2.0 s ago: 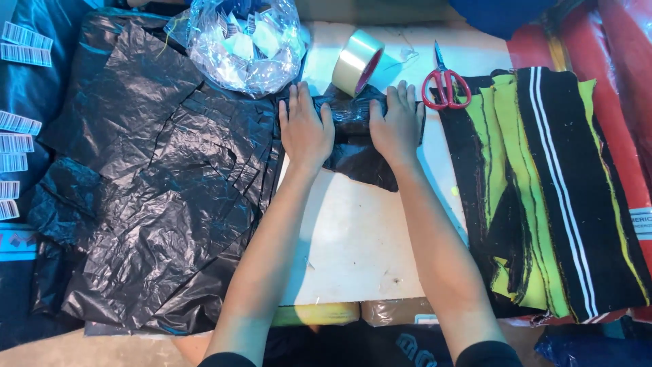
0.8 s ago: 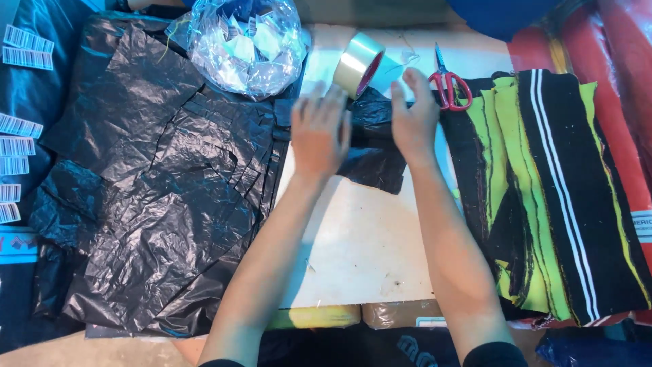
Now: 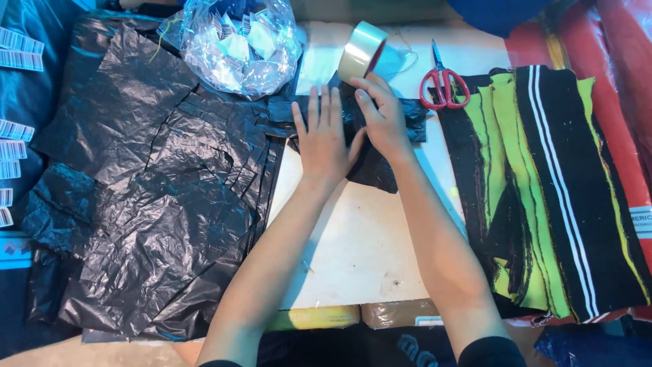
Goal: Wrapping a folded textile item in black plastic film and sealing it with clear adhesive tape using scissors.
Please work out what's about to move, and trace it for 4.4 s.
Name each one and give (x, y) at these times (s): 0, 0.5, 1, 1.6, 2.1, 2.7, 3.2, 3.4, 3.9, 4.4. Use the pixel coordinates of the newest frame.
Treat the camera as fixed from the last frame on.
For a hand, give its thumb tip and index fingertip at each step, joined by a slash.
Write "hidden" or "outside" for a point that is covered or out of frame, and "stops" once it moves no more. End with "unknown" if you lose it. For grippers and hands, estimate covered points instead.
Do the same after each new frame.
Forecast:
roll of clear tape: (362, 54) (394, 47) (343, 95) (358, 105) (356, 101) (353, 100) (359, 106) (361, 105) (361, 105) (361, 114)
bundle wrapped in black plastic: (354, 120) (370, 159) stops
left hand: (362, 129)/(337, 91) (353, 117)/(330, 73) (351, 128)/(304, 69) (373, 140)/(327, 77) (370, 136)/(316, 71) (356, 117)/(320, 69) (369, 132)/(332, 66) (369, 133)/(333, 67) (371, 138)/(335, 72) (373, 139)/(344, 78)
right hand: (358, 89)/(349, 77) (388, 77)/(401, 66) (368, 119)/(367, 81) (372, 115)/(360, 91) (375, 112)/(362, 94) (376, 94)/(367, 81) (384, 92)/(377, 91) (383, 90)/(380, 90) (384, 84)/(385, 88) (383, 91)/(382, 92)

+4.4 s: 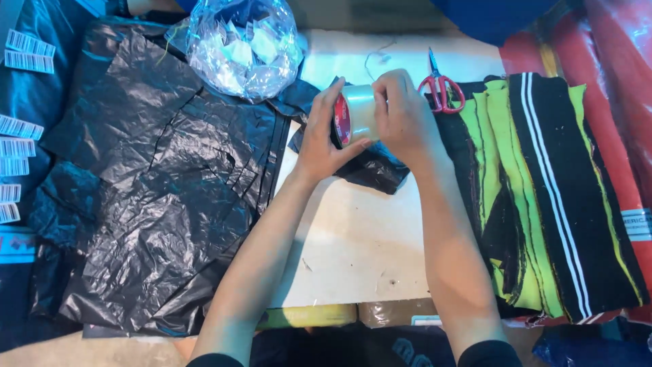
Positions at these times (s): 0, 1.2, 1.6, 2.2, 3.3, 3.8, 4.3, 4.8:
left hand: (369, 140)/(341, 82) (375, 147)/(351, 89) (370, 132)/(339, 79) (365, 131)/(348, 82) (358, 133)/(342, 88) (371, 134)/(351, 106) (367, 120)/(339, 91) (369, 129)/(361, 114)
right hand: (379, 94)/(378, 95) (381, 100)/(381, 100) (372, 92)/(374, 91) (375, 88)/(376, 66) (359, 92)/(364, 91) (370, 99)/(367, 98) (364, 101)/(362, 94) (374, 93)/(373, 96)

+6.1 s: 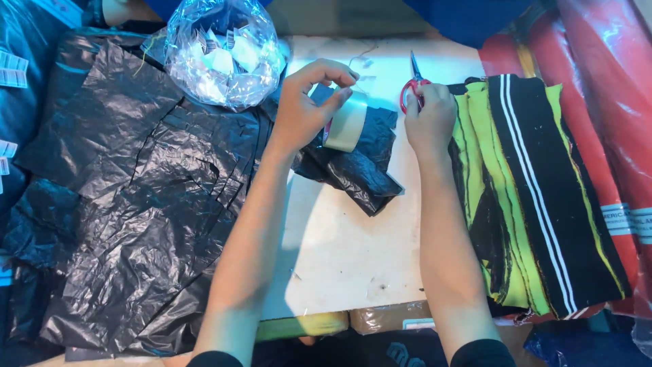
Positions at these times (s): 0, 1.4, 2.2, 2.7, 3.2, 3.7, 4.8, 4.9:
red-handled scissors: (417, 85) (415, 111) (408, 113) (406, 113) (406, 115) (406, 115) (415, 128) (415, 128)
cut piece of clear tape: hidden hidden hidden hidden hidden hidden (357, 48) (340, 38)
left hand: (349, 88)/(353, 83) (347, 108)/(348, 82) (352, 113)/(353, 84) (352, 116)/(357, 86) (351, 117)/(357, 87) (352, 120)/(358, 88) (347, 113)/(350, 63) (333, 91)/(326, 50)
right hand: (412, 94)/(416, 91) (405, 134)/(408, 97) (407, 127)/(406, 86) (401, 129)/(403, 94) (408, 130)/(404, 101) (408, 128)/(407, 103) (345, 115)/(352, 135) (353, 106)/(353, 113)

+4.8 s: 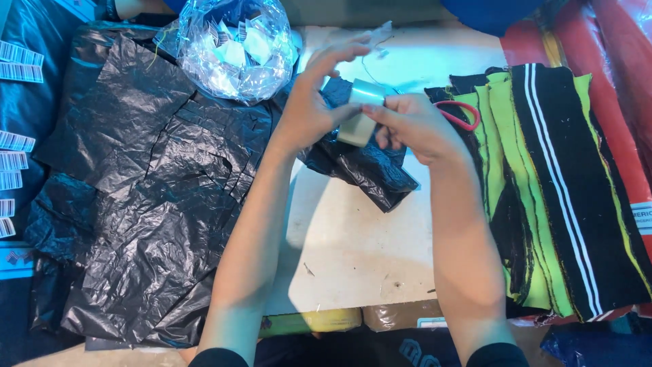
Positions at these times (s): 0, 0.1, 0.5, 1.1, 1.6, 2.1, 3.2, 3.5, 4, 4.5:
roll of clear tape: (361, 113) (366, 105) (410, 66) stops
bundle wrapped in black plastic: (354, 154) (354, 154) (354, 154) (354, 154) (354, 154) (338, 148) (342, 146) stops
cut piece of clear tape: (376, 36) (359, 25) (345, 59) (370, 97) (327, 112) (315, 123) (314, 121) (313, 122) (315, 125) (315, 127)
left hand: (364, 105)/(369, 52) (351, 82)/(344, 38) (345, 70)/(338, 46) (365, 106)/(377, 82) (316, 117)/(320, 111) (299, 117)/(308, 113) (302, 107)/(309, 113) (301, 105)/(310, 113) (307, 117)/(312, 114) (307, 124)/(311, 113)
right hand: (362, 107)/(369, 128) (370, 97)/(369, 105) (395, 86)/(400, 64) (375, 101)/(377, 108) (338, 112)/(335, 116) (325, 119)/(317, 125) (327, 124)/(317, 129) (326, 122)/(315, 127) (326, 124)/(316, 129) (325, 124)/(317, 133)

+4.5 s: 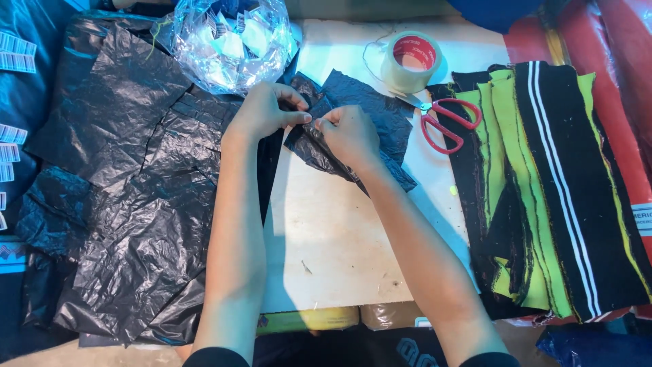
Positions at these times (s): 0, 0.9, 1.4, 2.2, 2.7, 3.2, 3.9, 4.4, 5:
roll of clear tape: (411, 62) (411, 62) (411, 62) (411, 62) (411, 62) (411, 62) (411, 62) (411, 62) (429, 48)
left hand: (306, 118)/(309, 107) (305, 118)/(308, 108) (306, 118)/(308, 106) (304, 118)/(307, 107) (303, 119)/(305, 107) (305, 119)/(305, 107) (305, 118)/(306, 108) (306, 116)/(306, 105) (364, 152)/(359, 109)
right hand: (324, 119)/(315, 127) (328, 147)/(324, 144) (325, 153)/(318, 142) (323, 154)/(314, 134) (326, 157)/(318, 146) (339, 144)/(329, 137) (336, 147)/(327, 137) (377, 101)/(382, 68) (418, 74)/(428, 53)

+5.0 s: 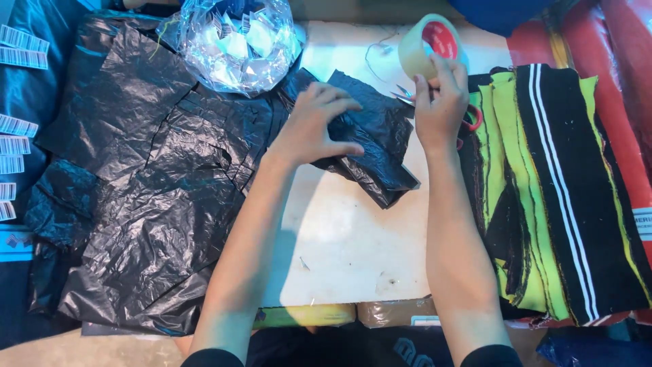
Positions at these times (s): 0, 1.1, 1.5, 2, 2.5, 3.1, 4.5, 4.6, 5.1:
roll of clear tape: (431, 49) (414, 32) (419, 28) (415, 30) (420, 29) (402, 34) (377, 92) (379, 93) (385, 94)
left hand: (365, 150)/(361, 108) (364, 180)/(365, 125) (372, 176)/(365, 125) (374, 173)/(364, 123) (350, 118)/(330, 81) (351, 116)/(327, 77) (371, 97)/(370, 77) (374, 98)/(370, 79) (355, 86)/(370, 68)
right hand: (420, 75)/(430, 54) (424, 57)/(433, 45) (426, 55)/(436, 43) (424, 55)/(434, 44) (431, 54)/(439, 44) (422, 66)/(423, 55) (384, 99)/(381, 79) (391, 100)/(386, 79) (408, 94)/(406, 79)

